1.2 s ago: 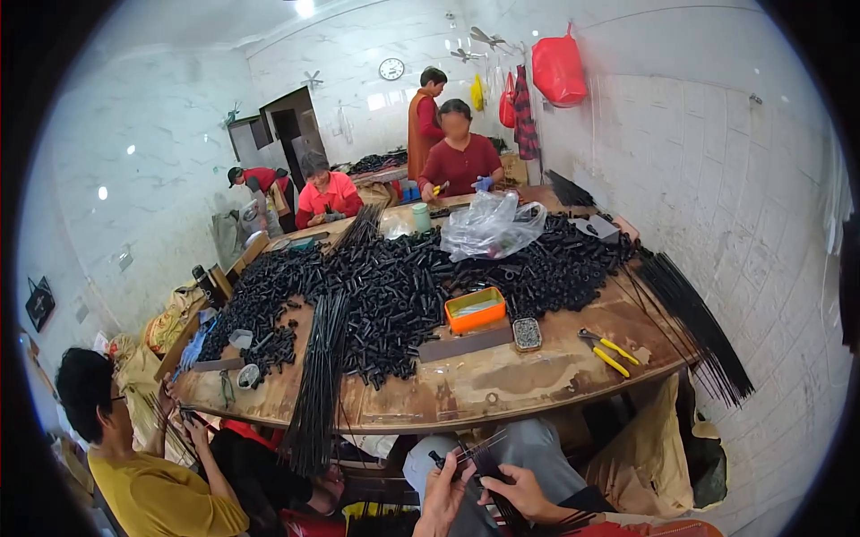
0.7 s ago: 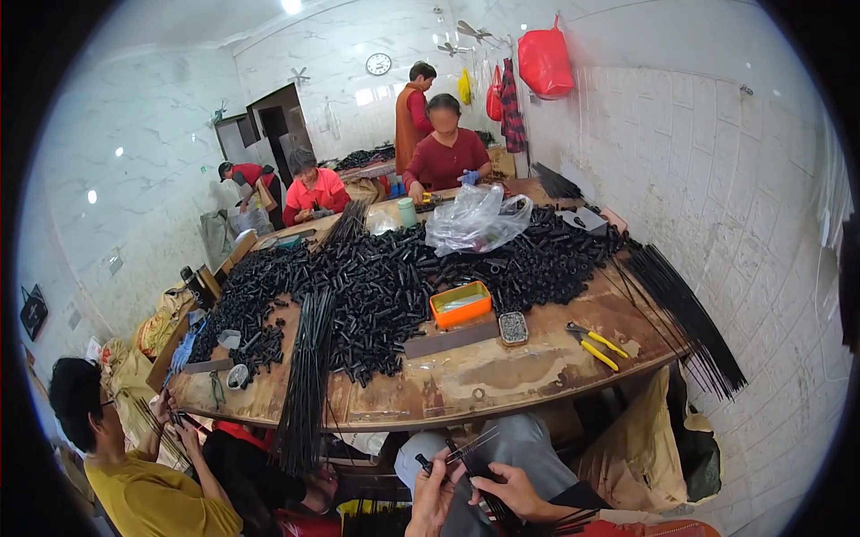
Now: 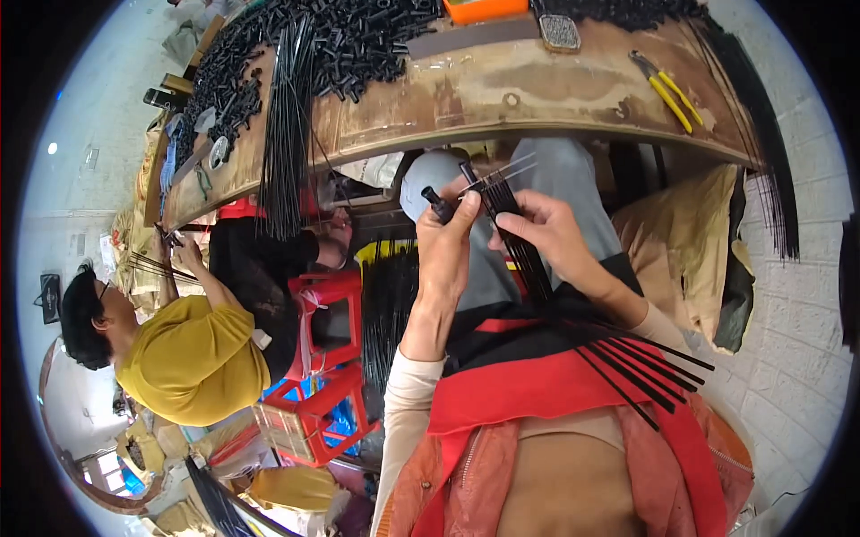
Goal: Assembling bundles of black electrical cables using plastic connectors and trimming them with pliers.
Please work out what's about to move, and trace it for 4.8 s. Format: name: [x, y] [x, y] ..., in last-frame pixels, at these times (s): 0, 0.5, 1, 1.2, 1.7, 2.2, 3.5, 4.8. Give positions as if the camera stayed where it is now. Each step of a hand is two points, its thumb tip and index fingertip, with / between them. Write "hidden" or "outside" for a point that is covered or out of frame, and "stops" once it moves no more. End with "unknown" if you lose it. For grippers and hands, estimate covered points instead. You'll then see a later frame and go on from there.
bundle of thin black rods: [527, 262] [529, 275] [529, 275] [529, 275] [528, 277] stops
black plastic connector: [437, 204] [437, 213] [435, 213] [437, 213] [437, 215] [443, 223] [463, 162] [460, 171]
left hand: [474, 198]/[473, 180] [471, 210]/[472, 188] [472, 209]/[474, 189] [471, 211]/[476, 191] [468, 211]/[477, 194] [471, 212]/[492, 200] [469, 172]/[468, 151] [473, 207]/[456, 163]

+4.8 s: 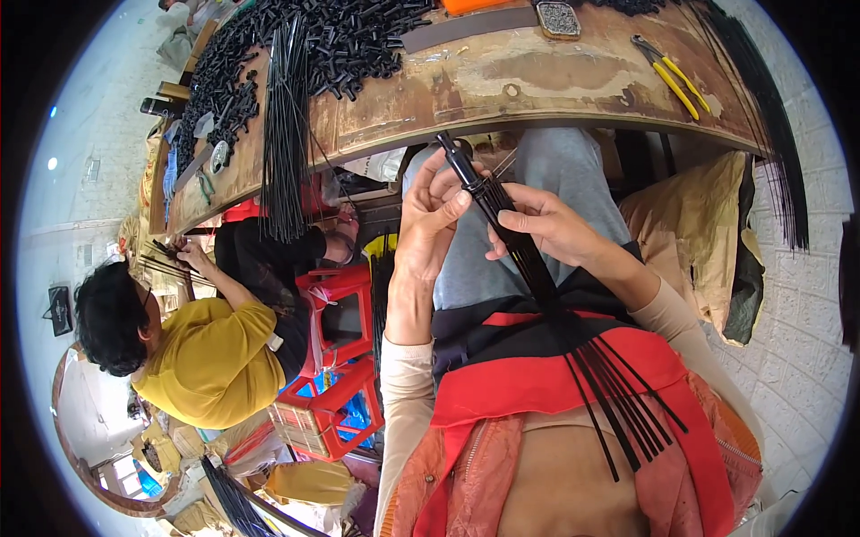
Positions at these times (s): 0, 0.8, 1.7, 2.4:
bundle of thin black rods: [535, 271] [486, 213] [475, 204] [478, 201]
black plastic connector: [457, 160] [423, 137] [411, 138] [418, 136]
left hand: [472, 196]/[454, 151] [445, 180]/[439, 147] stops
right hand: [503, 214]/[484, 209] [476, 194]/[473, 180] [466, 186]/[459, 184] [472, 183]/[467, 184]

